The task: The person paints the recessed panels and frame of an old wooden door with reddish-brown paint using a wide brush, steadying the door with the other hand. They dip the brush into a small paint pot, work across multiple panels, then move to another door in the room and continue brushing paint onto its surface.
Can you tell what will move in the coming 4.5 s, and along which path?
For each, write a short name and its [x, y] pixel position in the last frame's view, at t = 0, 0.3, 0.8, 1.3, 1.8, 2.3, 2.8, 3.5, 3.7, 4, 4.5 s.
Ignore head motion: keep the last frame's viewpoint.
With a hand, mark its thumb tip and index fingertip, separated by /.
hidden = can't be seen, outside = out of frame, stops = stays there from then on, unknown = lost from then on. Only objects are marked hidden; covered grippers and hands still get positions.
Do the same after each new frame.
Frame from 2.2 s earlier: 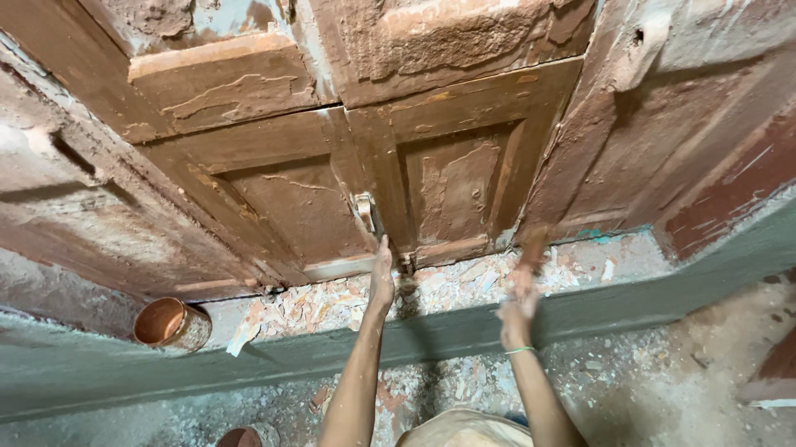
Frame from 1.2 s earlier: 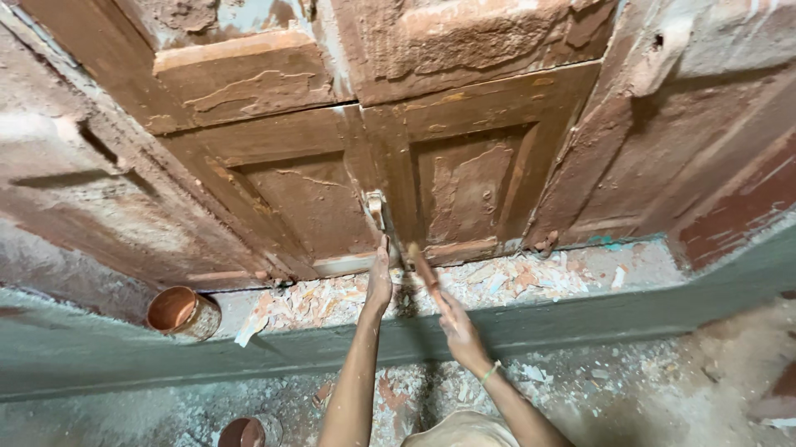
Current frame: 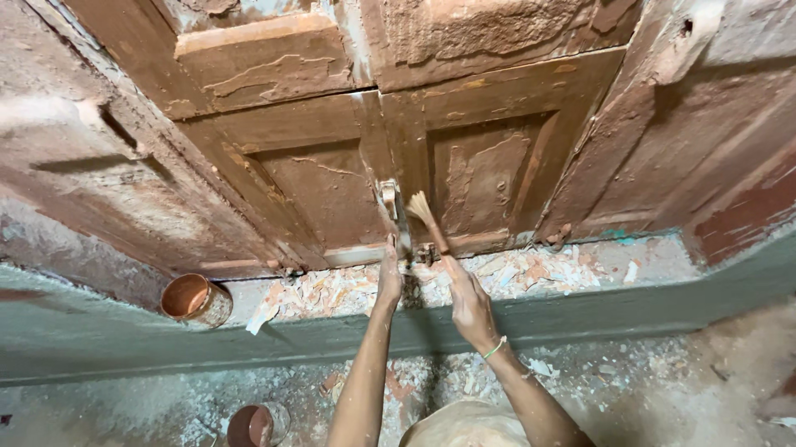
wide paintbrush: [434, 231] [435, 283] [458, 267] [460, 248] [465, 227] [519, 214] [518, 211] [546, 214] [515, 261] [539, 225] [541, 261]
left hand: [390, 241]/[392, 227] [395, 237]/[399, 226] [407, 237]/[407, 223] [415, 235]/[415, 222] [424, 240]/[427, 230] [434, 243]/[432, 230] [446, 240]/[444, 229] [475, 232]/[471, 221] [473, 231]/[469, 218] [467, 234]/[463, 221] [450, 237]/[443, 227]
right hand: [455, 285]/[451, 257] [453, 308]/[440, 280] [470, 297]/[464, 265] [473, 292]/[467, 261] [475, 281]/[473, 256] [516, 269]/[524, 244] [521, 267]/[528, 242] [546, 276]/[553, 248] [526, 295]/[520, 263] [543, 276]/[549, 251] [545, 298]/[553, 272]

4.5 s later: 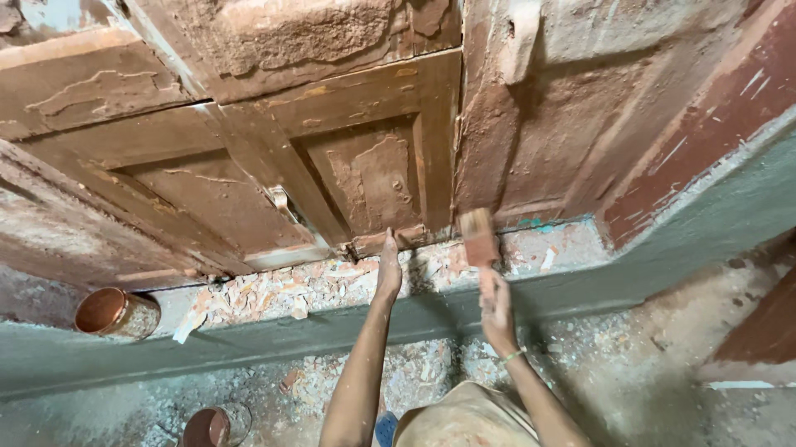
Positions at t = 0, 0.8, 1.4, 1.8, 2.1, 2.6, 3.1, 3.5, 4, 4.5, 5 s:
wide paintbrush: [480, 250] [504, 251] [364, 287] [502, 248] [381, 266] [516, 222] [362, 218] [365, 248] [346, 264] [326, 267] [244, 310]
left hand: [391, 231]/[388, 220] [353, 244]/[354, 234] [329, 248]/[332, 235] [343, 243]/[347, 228] [328, 243]/[332, 225] [322, 231]/[323, 207] [294, 245]/[299, 220] [289, 255]/[294, 232] [290, 264]/[287, 242] [286, 279]/[277, 261] [189, 312]/[171, 319]
right hand: [485, 286]/[491, 259] [484, 287]/[502, 256] [383, 315]/[378, 290] [479, 284]/[499, 263] [390, 306]/[396, 278] [489, 268]/[515, 245] [384, 285]/[387, 254] [372, 298]/[372, 269] [363, 311]/[372, 280] [349, 312]/[350, 278] [270, 346]/[267, 318]

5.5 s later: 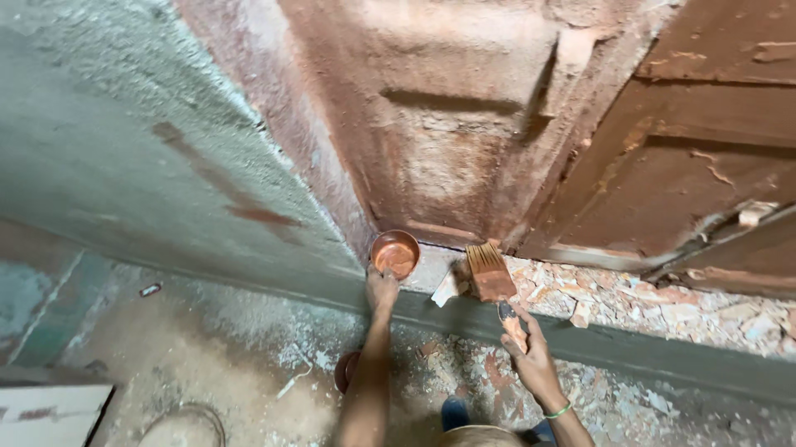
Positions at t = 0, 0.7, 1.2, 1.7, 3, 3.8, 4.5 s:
wide paintbrush: [495, 286] [647, 365] outside outside outside hidden hidden
small paint pot: [394, 256] [617, 355] outside outside outside hidden hidden
left hand: [387, 259]/[374, 255] [551, 310]/[559, 295] outside outside outside outside outside
right hand: [501, 337]/[513, 306] [606, 424]/[638, 400] outside outside outside unknown

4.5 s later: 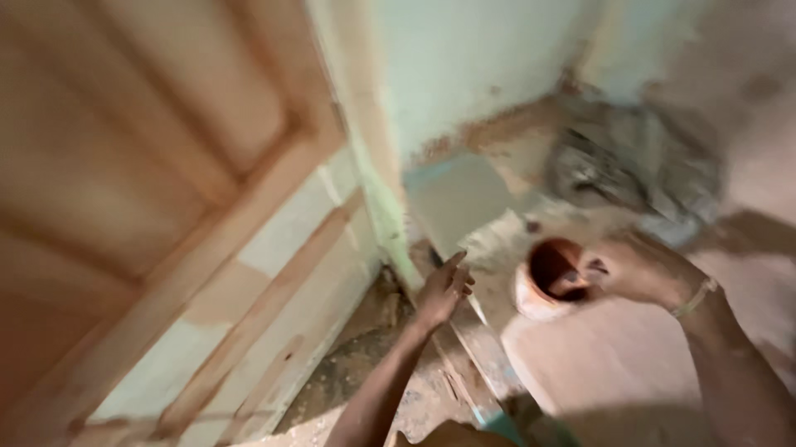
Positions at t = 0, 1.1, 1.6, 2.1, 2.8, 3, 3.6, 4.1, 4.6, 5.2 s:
wide paintbrush: [582, 273] hidden hidden [57, 293] [45, 287] [35, 285] [24, 327] [38, 309] outside [137, 349]
left hand: [464, 270]/[462, 254] [160, 334]/[82, 322] outside outside outside outside outside outside outside outside
right hand: [586, 281]/[582, 271] [432, 241]/[429, 235] [351, 221]/[347, 211] [130, 288]/[85, 287] [145, 287]/[84, 292] [106, 290]/[83, 285] [114, 307]/[21, 345] [103, 346]/[106, 334] [46, 276]/outside [189, 346]/[170, 358]

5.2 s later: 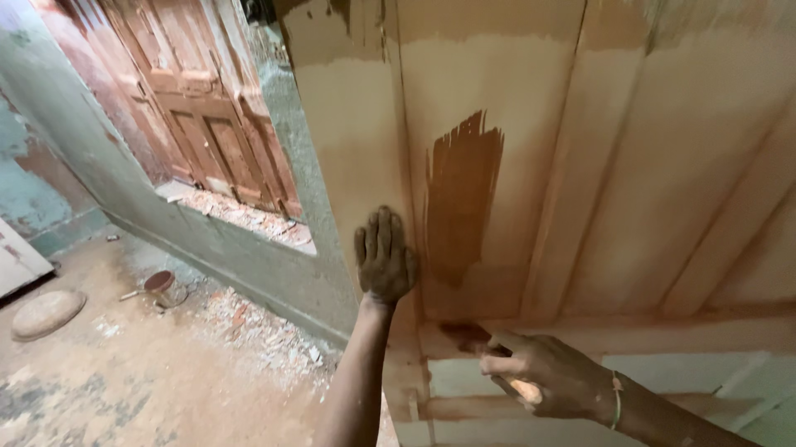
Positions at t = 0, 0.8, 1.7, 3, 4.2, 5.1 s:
wide paintbrush: [479, 344] [502, 346] [547, 250] [490, 262] [484, 351] [633, 198]
left hand: [408, 247]/[393, 215] [405, 245]/[391, 215] [402, 247]/[387, 216] [406, 245]/[392, 214] [405, 246]/[390, 215] [387, 246]/[370, 213]
right hand: [508, 379]/[492, 374] [534, 382]/[514, 371] [570, 306]/[555, 289] [533, 313]/[506, 303] [508, 379]/[500, 378] [654, 284]/[644, 270]

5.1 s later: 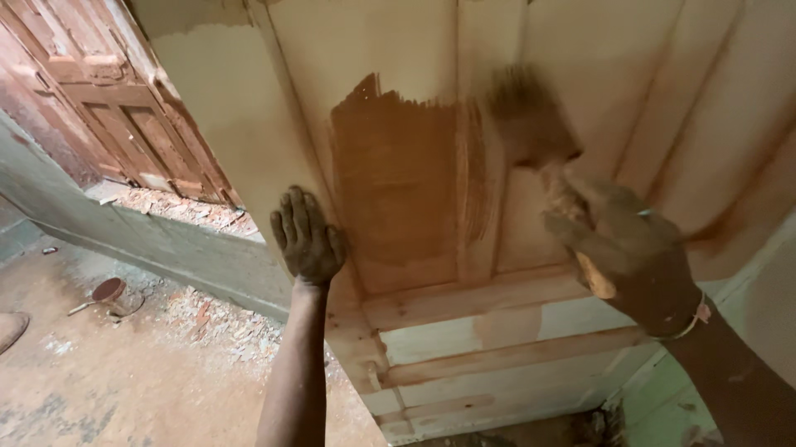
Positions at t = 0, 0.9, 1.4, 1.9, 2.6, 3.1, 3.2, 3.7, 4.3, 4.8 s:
wide paintbrush: [547, 151] [504, 298] [456, 299] [439, 233] [395, 218] [367, 255] [378, 203] [389, 336] [377, 294] [399, 218]
left hand: [329, 225]/[307, 194] [319, 227]/[294, 196] [350, 226]/[328, 196] [366, 220]/[350, 191] [320, 215]/[327, 218] [303, 224]/[329, 230] [304, 224]/[328, 227] [306, 223]/[325, 231] stops
right hand: [572, 232]/[562, 220] [532, 320]/[518, 312] [469, 324]/[455, 307] [472, 287]/[455, 280] [438, 273]/[418, 264] [394, 292]/[378, 289] [400, 263]/[389, 258] [412, 361]/[399, 354] [402, 339]/[390, 319] [413, 282]/[405, 262]

